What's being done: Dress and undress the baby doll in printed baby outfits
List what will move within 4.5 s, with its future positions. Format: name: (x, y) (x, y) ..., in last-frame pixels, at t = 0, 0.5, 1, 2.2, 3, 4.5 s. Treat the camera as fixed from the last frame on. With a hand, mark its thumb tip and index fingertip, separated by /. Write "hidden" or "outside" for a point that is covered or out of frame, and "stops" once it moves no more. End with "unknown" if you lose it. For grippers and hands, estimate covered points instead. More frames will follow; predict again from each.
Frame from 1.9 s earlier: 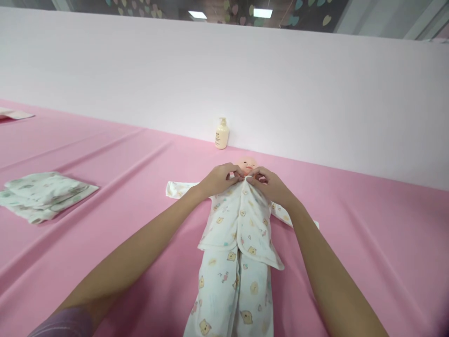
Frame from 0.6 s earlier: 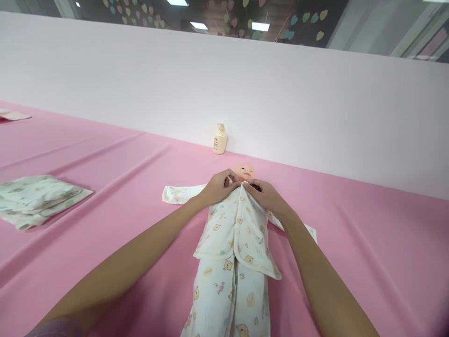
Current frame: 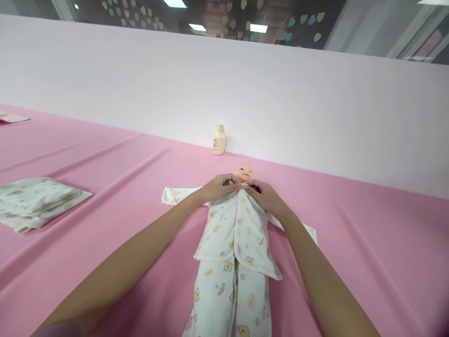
right hand: (241, 188)/(239, 185) (244, 185)/(241, 186) (245, 183)/(244, 183) (244, 185)/(247, 182) (245, 185)/(249, 184) (241, 188)/(241, 186)

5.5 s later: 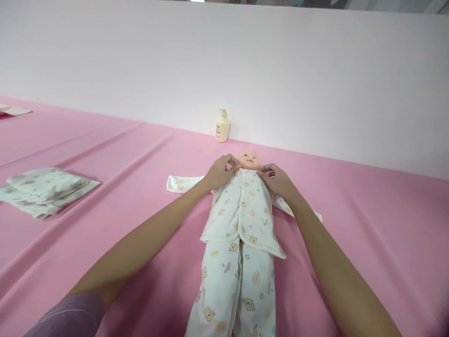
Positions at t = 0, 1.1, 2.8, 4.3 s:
left hand: (238, 165)/(237, 165) (199, 238)/(197, 233) outside outside
right hand: (259, 172)/(260, 170) (286, 258)/(286, 252) unknown

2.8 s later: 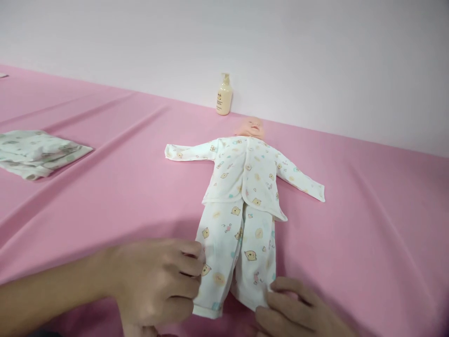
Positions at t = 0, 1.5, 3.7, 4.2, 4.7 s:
left hand: (180, 331)/(166, 318) (231, 319)/(228, 304) (171, 154)/(180, 147) (169, 152)/(173, 148) (168, 152)/(168, 147)

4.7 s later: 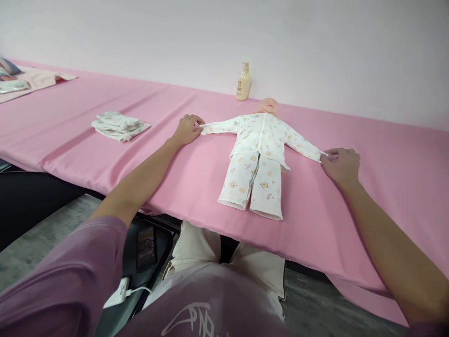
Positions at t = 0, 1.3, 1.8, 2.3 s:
left hand: (204, 126)/(202, 124) (139, 222)/(132, 235) unknown

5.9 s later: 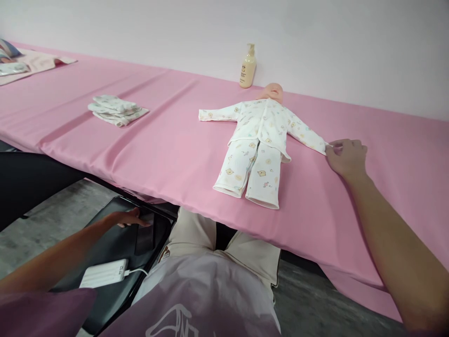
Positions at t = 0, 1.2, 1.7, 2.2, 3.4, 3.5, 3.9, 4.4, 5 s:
left hand: (151, 223)/(141, 216) (154, 203)/(141, 214) (163, 206)/(144, 213) (201, 269)/(212, 270) (267, 119)/(255, 124) (265, 120)/(253, 122) (262, 122)/(256, 121) (262, 121)/(255, 121) (267, 118)/(257, 122)
right hand: (328, 147)/(327, 146) (328, 147)/(327, 147) (328, 147)/(328, 147) (309, 127)/(310, 125) (264, 114)/(267, 124) (265, 114)/(266, 124) (263, 120)/(267, 126) (263, 120)/(267, 125) (265, 116)/(266, 124)

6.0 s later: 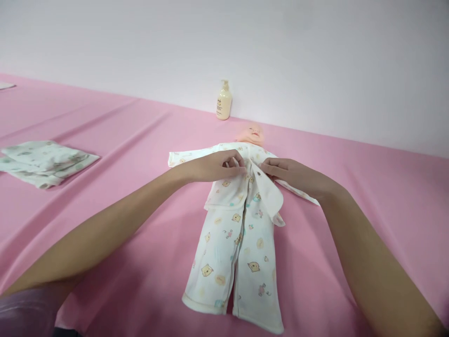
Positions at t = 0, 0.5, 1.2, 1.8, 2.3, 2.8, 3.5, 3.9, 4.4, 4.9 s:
left hand: (247, 170)/(243, 170) (259, 160)/(236, 158) (252, 159)/(247, 159) (255, 158)/(247, 158) (253, 161)/(252, 158) (252, 163)/(249, 159) (255, 146)/(240, 147) (250, 147)/(245, 144) (249, 147)/(243, 144) (252, 146)/(251, 143)
right hand: (258, 166)/(267, 177) (252, 162)/(252, 161) (252, 158)/(251, 160) (251, 159)/(256, 163) (253, 160)/(255, 162) (256, 154)/(265, 161) (249, 144)/(252, 149) (250, 145)/(252, 151) (250, 146)/(256, 152) (254, 146)/(260, 151)

